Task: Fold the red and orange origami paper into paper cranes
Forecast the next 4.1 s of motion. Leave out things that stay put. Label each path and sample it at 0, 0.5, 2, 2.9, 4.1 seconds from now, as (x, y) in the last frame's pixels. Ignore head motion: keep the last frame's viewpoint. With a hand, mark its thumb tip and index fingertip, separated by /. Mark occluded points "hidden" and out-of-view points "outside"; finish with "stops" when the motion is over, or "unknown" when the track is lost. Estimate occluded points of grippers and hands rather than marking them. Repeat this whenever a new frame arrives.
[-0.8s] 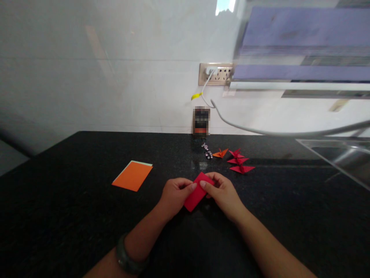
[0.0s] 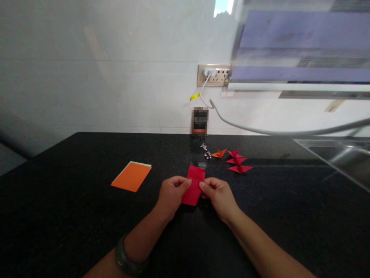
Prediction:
red origami paper: (194, 185) (194, 192) (184, 180) (188, 195) (192, 187)
left hand: (193, 181)/(192, 184) (197, 186)/(196, 189) (185, 174)/(183, 179) (188, 178)/(191, 176) (197, 182)/(198, 179)
right hand: (198, 182)/(199, 188) (199, 183)/(199, 185) (194, 193)/(194, 197) (199, 195)/(189, 196) (200, 183)/(201, 192)

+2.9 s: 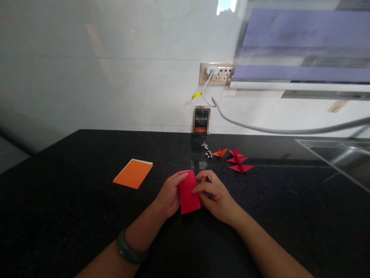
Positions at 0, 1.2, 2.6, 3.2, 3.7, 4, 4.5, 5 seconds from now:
red origami paper: (189, 192) (193, 184) (198, 188) (197, 189) (195, 186) (194, 187) (194, 186) (195, 191)
left hand: (189, 176)/(192, 173) (198, 179)/(199, 177) (196, 182)/(201, 182) (196, 183)/(199, 189) (193, 181)/(197, 186) (193, 181)/(197, 183) (190, 179)/(194, 181) (193, 181)/(197, 183)
right hand: (200, 192)/(190, 192) (201, 180)/(202, 189) (203, 179)/(202, 184) (201, 181)/(199, 187) (201, 181)/(201, 185) (202, 184)/(199, 187) (198, 190)/(199, 189) (199, 182)/(198, 187)

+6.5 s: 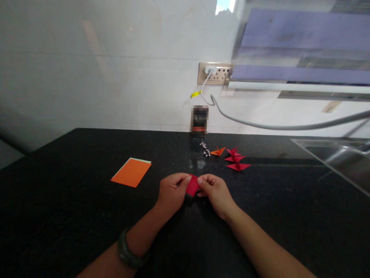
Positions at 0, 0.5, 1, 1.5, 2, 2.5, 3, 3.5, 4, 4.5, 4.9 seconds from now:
red origami paper: (193, 186) (201, 191) (198, 193) (197, 192) (192, 184) (192, 184) (184, 174) (197, 186) (197, 191) stops
left hand: (189, 178)/(193, 180) (196, 185)/(198, 188) (194, 184)/(197, 188) (194, 182)/(196, 187) (189, 176)/(190, 179) (189, 175)/(190, 178) (182, 169)/(181, 171) (194, 175)/(196, 180) (199, 182)/(198, 175) (198, 183)/(199, 180) (197, 184)/(197, 188)
right hand: (197, 179)/(197, 183) (202, 180)/(201, 185) (199, 181)/(200, 187) (198, 179)/(198, 186) (198, 180)/(198, 185) (198, 178)/(198, 187) (203, 179)/(200, 184) (199, 177)/(202, 187) (197, 178)/(201, 189) (202, 176)/(199, 178) (203, 176)/(200, 176)

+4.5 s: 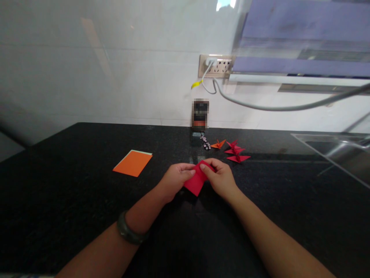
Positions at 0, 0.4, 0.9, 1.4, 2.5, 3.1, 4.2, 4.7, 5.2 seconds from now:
left hand: (198, 172)/(199, 170) (197, 173)/(197, 177) (191, 171)/(193, 173) (192, 170)/(195, 176) (197, 173)/(195, 178) (199, 173)/(195, 181) (196, 169)/(193, 177) stops
right hand: (202, 165)/(199, 167) (203, 166)/(200, 165) (203, 173)/(195, 173) (203, 177)/(195, 179) (198, 171)/(200, 176) (198, 170)/(201, 178) (197, 172)/(203, 178) stops

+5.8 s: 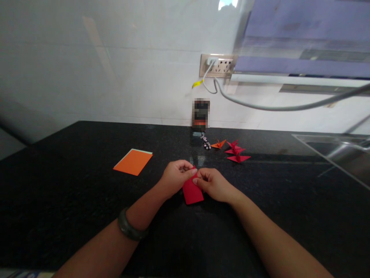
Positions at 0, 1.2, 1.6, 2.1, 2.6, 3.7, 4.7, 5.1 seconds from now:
red origami paper: (193, 188) (194, 178) (199, 165) (193, 168) (193, 173) (187, 176) stops
left hand: (198, 171)/(195, 172) (196, 170)/(192, 179) (189, 157)/(188, 169) (194, 165)/(194, 167) (195, 166)/(198, 168) (191, 168)/(194, 169) (189, 164)/(192, 165) (193, 165)/(192, 169)
right hand: (194, 181)/(201, 185) (196, 171)/(200, 177) (204, 165)/(201, 167) (202, 163)/(204, 157) (202, 167)/(195, 163) (197, 184)/(187, 175) (198, 179)/(186, 172) (196, 182)/(185, 175)

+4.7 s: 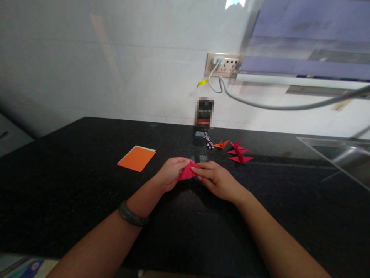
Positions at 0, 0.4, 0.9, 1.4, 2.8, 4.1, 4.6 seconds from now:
red origami paper: (188, 171) (188, 174) (188, 173) (193, 175) (189, 168) (198, 169) (196, 170)
left hand: (192, 162)/(195, 163) (196, 163)/(195, 167) (194, 163)/(194, 166) (196, 167)/(194, 166) (189, 159)/(188, 161) (195, 163)/(195, 170) (195, 162)/(195, 168)
right hand: (200, 177)/(189, 170) (198, 180)/(188, 173) (198, 180)/(187, 173) (200, 168)/(200, 171) (199, 164)/(202, 170) (202, 163)/(202, 170) (198, 170)/(197, 169)

